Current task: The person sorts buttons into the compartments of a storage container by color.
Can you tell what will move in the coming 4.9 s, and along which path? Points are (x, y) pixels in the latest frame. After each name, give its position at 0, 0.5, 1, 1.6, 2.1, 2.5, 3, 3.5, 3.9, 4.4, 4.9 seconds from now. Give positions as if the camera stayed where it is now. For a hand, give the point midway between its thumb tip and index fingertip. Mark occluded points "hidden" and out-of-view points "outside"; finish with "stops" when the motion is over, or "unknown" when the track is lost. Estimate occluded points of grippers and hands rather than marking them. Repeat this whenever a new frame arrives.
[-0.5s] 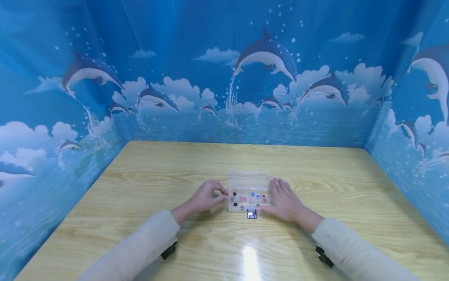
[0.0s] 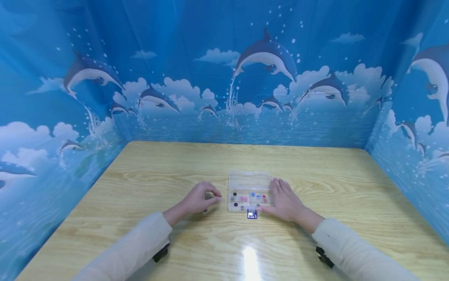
small dark gray button: (206, 211) (206, 211) (206, 210) (206, 210) (206, 210) (207, 210) (210, 206) (215, 202) (221, 198) (231, 197) (239, 197)
left hand: (220, 199) (213, 201) (208, 209) (205, 210) (204, 211) (205, 210) (208, 206) (213, 202) (219, 198) (228, 197) (237, 196)

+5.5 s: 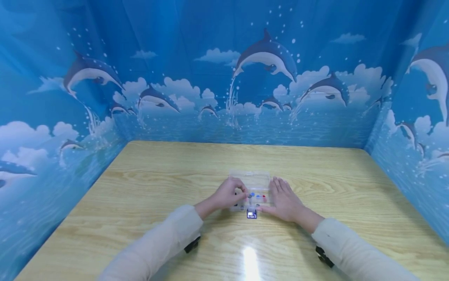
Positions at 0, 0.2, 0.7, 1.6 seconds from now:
small dark gray button: (250, 196) (253, 196) (263, 198) hidden
left hand: (247, 196) (251, 196) (260, 200) (257, 195)

